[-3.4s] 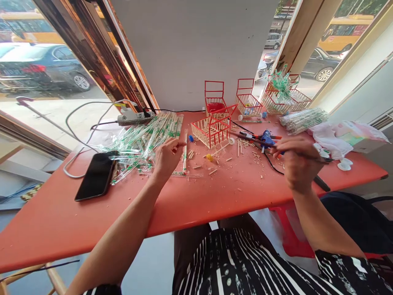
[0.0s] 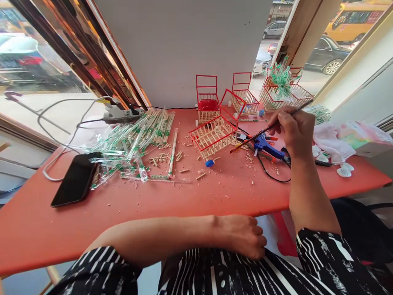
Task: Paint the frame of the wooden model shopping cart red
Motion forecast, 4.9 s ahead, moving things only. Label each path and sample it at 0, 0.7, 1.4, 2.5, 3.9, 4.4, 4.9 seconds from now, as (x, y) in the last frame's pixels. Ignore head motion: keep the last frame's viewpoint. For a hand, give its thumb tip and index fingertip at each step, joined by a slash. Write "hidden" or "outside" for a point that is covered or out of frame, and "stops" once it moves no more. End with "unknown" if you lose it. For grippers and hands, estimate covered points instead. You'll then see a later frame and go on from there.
long thin dark paintbrush: (273, 125) (269, 125) (282, 125) (278, 127) (272, 135) (280, 134) (279, 134)
right hand: (277, 108)/(268, 126) (274, 114)/(263, 125) (288, 115)/(269, 125) (283, 117)/(266, 128) (273, 128)/(261, 137) (282, 132)/(265, 132) (280, 130)/(265, 133)

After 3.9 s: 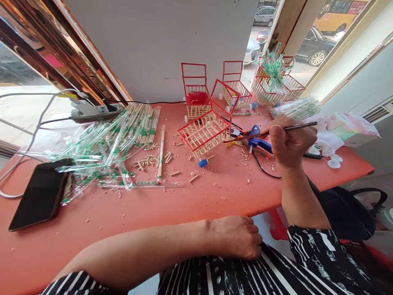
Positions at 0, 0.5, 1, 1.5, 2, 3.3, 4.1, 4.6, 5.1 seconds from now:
long thin dark paintbrush: (270, 133) (279, 132) (278, 132) (278, 132) (265, 134) (264, 130) (260, 124) (253, 126) (259, 123)
left hand: (252, 246)/(246, 247) (252, 245)/(245, 247) (252, 245)/(245, 247) (252, 246)/(245, 247) (268, 218)/(274, 219) (190, 138)/(183, 136) (185, 142)/(181, 139) (182, 142)/(181, 139) (181, 143)/(181, 140)
right hand: (272, 125)/(258, 134) (282, 129)/(263, 130) (279, 127)/(262, 129) (280, 128)/(262, 130) (272, 128)/(253, 133) (270, 126)/(251, 129) (259, 113)/(260, 121) (248, 119)/(249, 124) (250, 119)/(251, 125)

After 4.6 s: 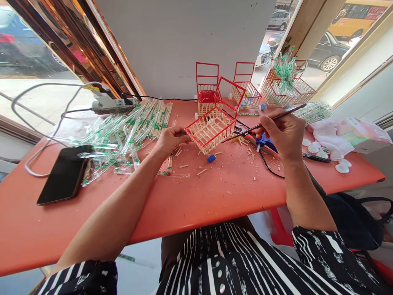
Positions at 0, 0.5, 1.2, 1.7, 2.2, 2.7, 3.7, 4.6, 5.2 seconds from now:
long thin dark paintbrush: (263, 125) (271, 121) (266, 125) (261, 129) (257, 131) (264, 129) (259, 137) (255, 141) (271, 127)
right hand: (260, 117)/(260, 123) (263, 116)/(261, 123) (260, 119)/(259, 126) (255, 125)/(255, 130) (250, 128)/(250, 135) (257, 126)/(255, 129) (251, 138)/(246, 140) (248, 143)/(245, 145) (266, 121)/(263, 130)

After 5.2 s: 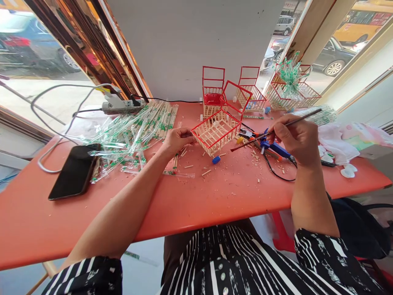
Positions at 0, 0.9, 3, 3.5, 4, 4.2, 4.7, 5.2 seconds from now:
long thin dark paintbrush: (276, 130) (239, 83) (317, 95) (272, 129) (266, 131) (270, 130) (269, 134) (275, 133)
right hand: (272, 124)/(269, 133) (238, 69)/(240, 80) (330, 94)/(322, 97) (273, 121)/(267, 128) (265, 125)/(261, 131) (269, 124)/(264, 130) (268, 128)/(264, 134) (275, 126)/(270, 132)

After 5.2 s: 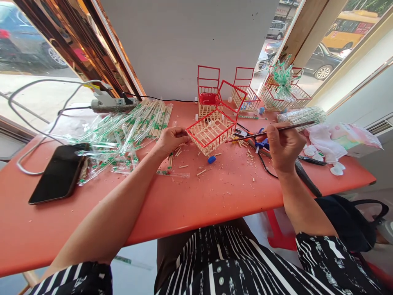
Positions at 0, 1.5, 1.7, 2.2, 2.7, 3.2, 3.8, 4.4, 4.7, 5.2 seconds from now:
long thin dark paintbrush: (269, 132) (257, 141) (265, 140) (253, 143) (255, 143) (250, 146) (251, 146) (252, 150) (261, 151) (261, 153)
right hand: (269, 125)/(264, 131) (255, 138)/(248, 142) (260, 137)/(254, 139) (251, 141)/(246, 144) (254, 140)/(248, 143) (247, 143)/(243, 147) (249, 143)/(245, 145) (249, 149)/(241, 149) (255, 153)/(248, 151) (254, 154)/(245, 152)

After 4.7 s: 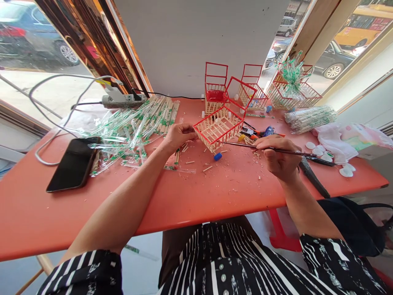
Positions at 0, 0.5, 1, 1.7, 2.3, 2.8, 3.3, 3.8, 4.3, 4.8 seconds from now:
long thin dark paintbrush: (270, 149) (270, 151) (271, 148) (278, 137) (276, 138) (276, 143) (268, 146) (268, 148) (278, 136) hidden
right hand: (264, 150)/(256, 149) (263, 151)/(254, 150) (268, 147)/(261, 146) (276, 135)/(268, 136) (272, 139)/(266, 137) (269, 142)/(265, 140) (260, 145)/(260, 144) (259, 149)/(258, 147) (272, 134)/(269, 136) unknown

